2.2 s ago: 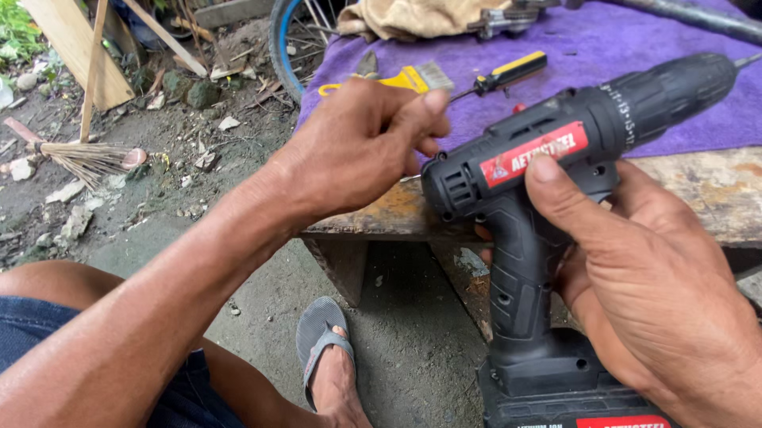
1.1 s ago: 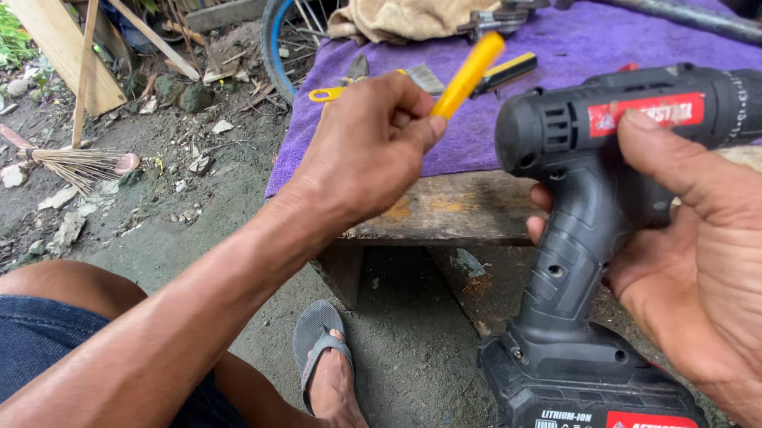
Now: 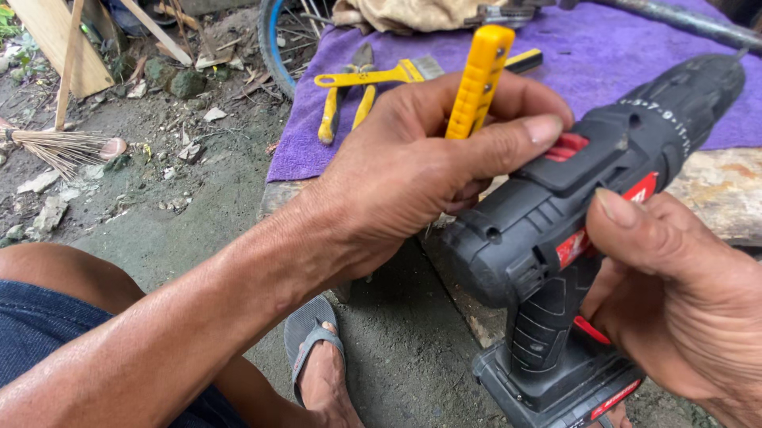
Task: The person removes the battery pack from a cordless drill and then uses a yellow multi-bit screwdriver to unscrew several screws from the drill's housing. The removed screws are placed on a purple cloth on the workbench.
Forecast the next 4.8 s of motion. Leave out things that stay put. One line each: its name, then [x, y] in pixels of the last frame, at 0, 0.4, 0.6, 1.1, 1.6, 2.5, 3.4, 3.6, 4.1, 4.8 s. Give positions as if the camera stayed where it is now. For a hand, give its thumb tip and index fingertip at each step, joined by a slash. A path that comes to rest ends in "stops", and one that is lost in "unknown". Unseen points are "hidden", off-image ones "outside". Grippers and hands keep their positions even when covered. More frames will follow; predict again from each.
black cordless drill: [583, 214] [586, 206] [584, 201] [591, 193] [592, 203] [578, 208] [556, 189] [556, 171] [600, 101] [641, 59]
black battery pack with red label: [571, 398] [584, 394] [582, 395] [579, 392] [568, 369] [583, 402] [585, 399] [591, 397] [584, 335] [592, 284]
yellow tester screwdriver: [467, 113] [482, 106] [483, 106] [475, 116] [469, 136] [489, 125] [459, 89] [439, 95] [432, 111] [463, 104]
left hand: [541, 133]/[554, 129] [549, 131]/[559, 142] [568, 116]/[572, 138] [570, 101]/[580, 120] [544, 156]/[558, 128] [553, 115]/[587, 122] [501, 77]/[532, 94] [481, 63]/[513, 91] [465, 69]/[490, 72] [500, 98]/[484, 136]
right hand: [619, 197]/[526, 211] [635, 184]/[530, 189] [638, 181]/[548, 172] [674, 181]/[547, 159] [631, 222]/[551, 177] [639, 178]/[544, 170] [599, 134]/[544, 140] [612, 113]/[554, 119] [652, 65]/[611, 61] [695, 49]/[641, 22]

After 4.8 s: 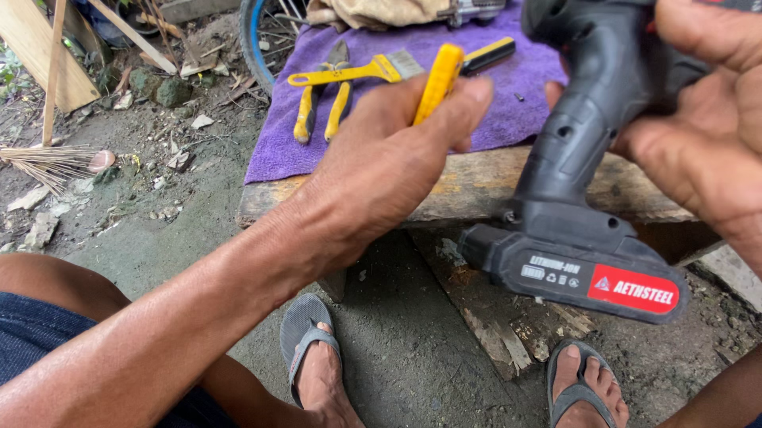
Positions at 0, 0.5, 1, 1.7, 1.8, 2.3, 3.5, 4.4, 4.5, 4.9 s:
black cordless drill: [613, 48] [593, 45] [519, 27] outside outside outside [501, 49] [456, 89] [462, 91] [516, 104]
black battery pack with red label: [577, 276] [544, 256] [564, 269] [623, 256] [622, 247] outside hidden hidden hidden hidden
yellow tester screwdriver: [431, 101] [358, 148] stops
left hand: [473, 94]/[463, 132] [463, 128]/[461, 98] [699, 19]/[618, 81] outside outside outside [623, 85]/[604, 67] [531, 120]/[567, 137] [540, 140]/[551, 155] [529, 213]/[509, 164]
right hand: [663, 35]/[612, 10] outside outside/[576, 10] [720, 69]/[658, 113] [724, 70]/[672, 105] [704, 31]/[706, 51] outside outside outside outside/[553, 8]

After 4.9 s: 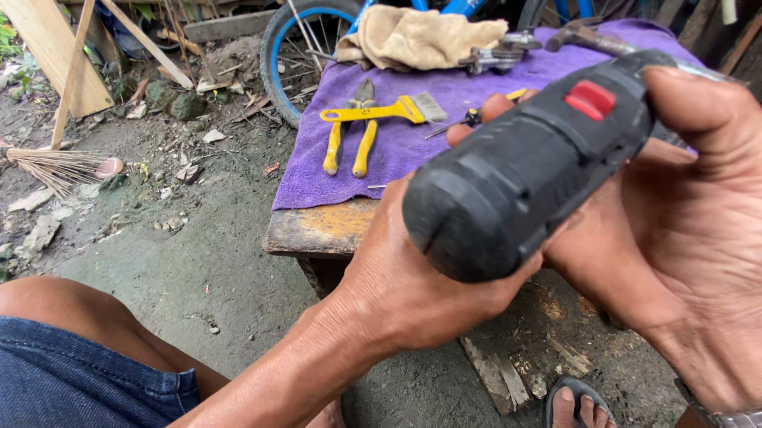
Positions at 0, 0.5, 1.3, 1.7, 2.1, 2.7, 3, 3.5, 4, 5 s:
black cordless drill: [536, 160] [547, 176] [485, 176] [487, 176] [487, 181] [489, 179] [496, 184] [489, 166] [495, 175] [524, 198]
left hand: [540, 255]/[523, 209] [541, 273]/[521, 227] [547, 227]/[534, 242] [555, 228]/[534, 243] [553, 229]/[543, 243] [561, 227]/[558, 236] [560, 246]/[576, 239] [562, 230]/[563, 221] [573, 243]/[569, 251] [532, 278]/[518, 217]
right hand: [651, 49]/[572, 88] [657, 78]/[569, 110] [644, 74]/[539, 96] [643, 88]/[550, 109] [645, 92]/[550, 127] [637, 81]/[580, 103] [633, 78]/[576, 109] [644, 79]/[589, 163] [662, 115]/[642, 184] [674, 112]/[530, 124]

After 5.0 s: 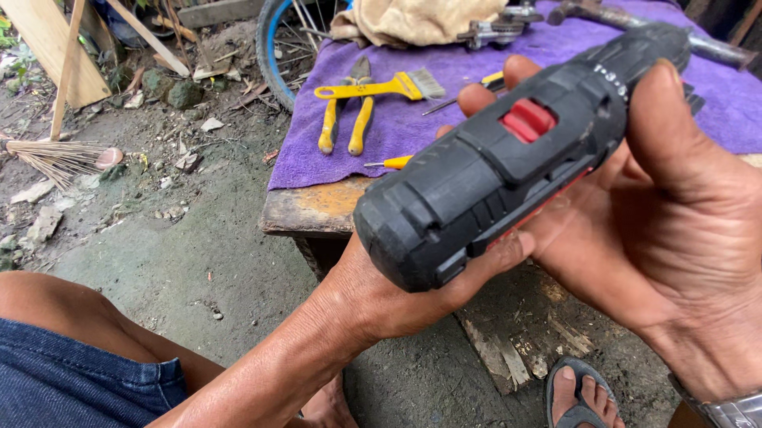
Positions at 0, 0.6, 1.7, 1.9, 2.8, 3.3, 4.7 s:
black cordless drill: [518, 166] [491, 178] [487, 154] [476, 160] [488, 170] [530, 146] [546, 194]
left hand: [528, 251]/[513, 189] [560, 248]/[566, 215] [542, 228]/[541, 130] [535, 230]/[529, 132] [561, 201]/[546, 242] [482, 126]/[543, 135] [492, 105]/[547, 158]
right hand: [674, 55]/[522, 87] [654, 45]/[520, 57] [666, 46]/[498, 114] [664, 40]/[494, 124] [602, 55]/[519, 75] [627, 57]/[583, 46] [601, 97]/[578, 101]

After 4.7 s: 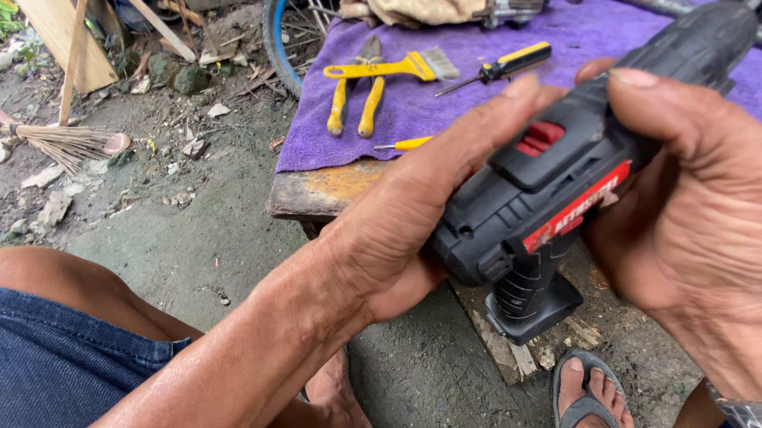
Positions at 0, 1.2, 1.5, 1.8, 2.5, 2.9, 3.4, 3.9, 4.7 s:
black cordless drill: [571, 178] [578, 189] [576, 191] [573, 193] [565, 210] [565, 210] [554, 198] [547, 193] [560, 200]
left hand: [521, 78]/[574, 139] [534, 126]/[577, 166] [544, 117]/[590, 165] [539, 105]/[585, 152] [547, 133]/[583, 185] [549, 142]/[580, 182] [515, 117]/[578, 152] [510, 111]/[557, 156] [518, 115]/[581, 153]
right hand: [636, 73]/[609, 78] [655, 67]/[626, 90] [646, 65]/[612, 97] [645, 68]/[615, 93] [616, 88]/[603, 115] [624, 80]/[598, 109] [668, 35]/[585, 87] [628, 43]/[561, 55] [669, 45]/[606, 87]

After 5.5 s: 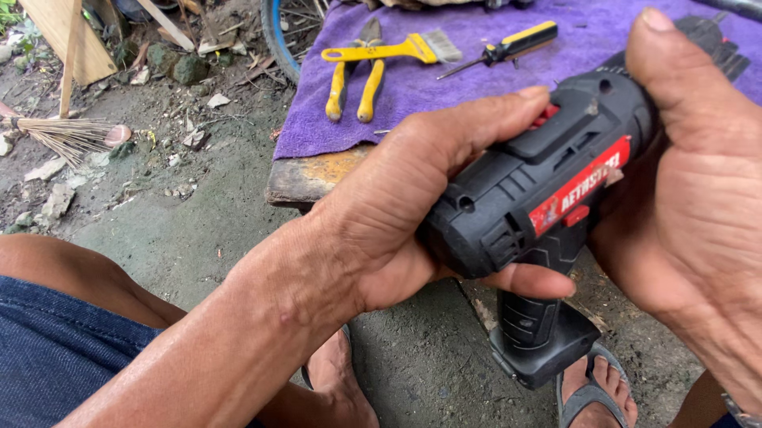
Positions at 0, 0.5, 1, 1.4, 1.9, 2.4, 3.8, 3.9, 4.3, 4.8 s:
black cordless drill: [560, 178] [552, 187] [556, 195] [584, 180] [591, 190] [616, 176] [587, 114] [605, 101] [563, 140] [561, 153]
left hand: [536, 83]/[593, 133] [529, 92]/[577, 143] [519, 102]/[577, 155] [568, 75]/[619, 156] [588, 128]/[624, 167] [572, 96]/[626, 141] [493, 105]/[565, 105] [534, 252]/[589, 166] [565, 251]/[567, 191] [531, 250]/[536, 161]
right hand: [670, 25]/[598, 69] [668, 9]/[606, 53] [680, 3]/[606, 55] outside/[601, 67] [675, 2]/[590, 73] [717, 7]/[614, 75] [689, 6]/[603, 37] [706, 6]/[629, 31] [684, 26]/[572, 74] [642, 63]/[546, 124]

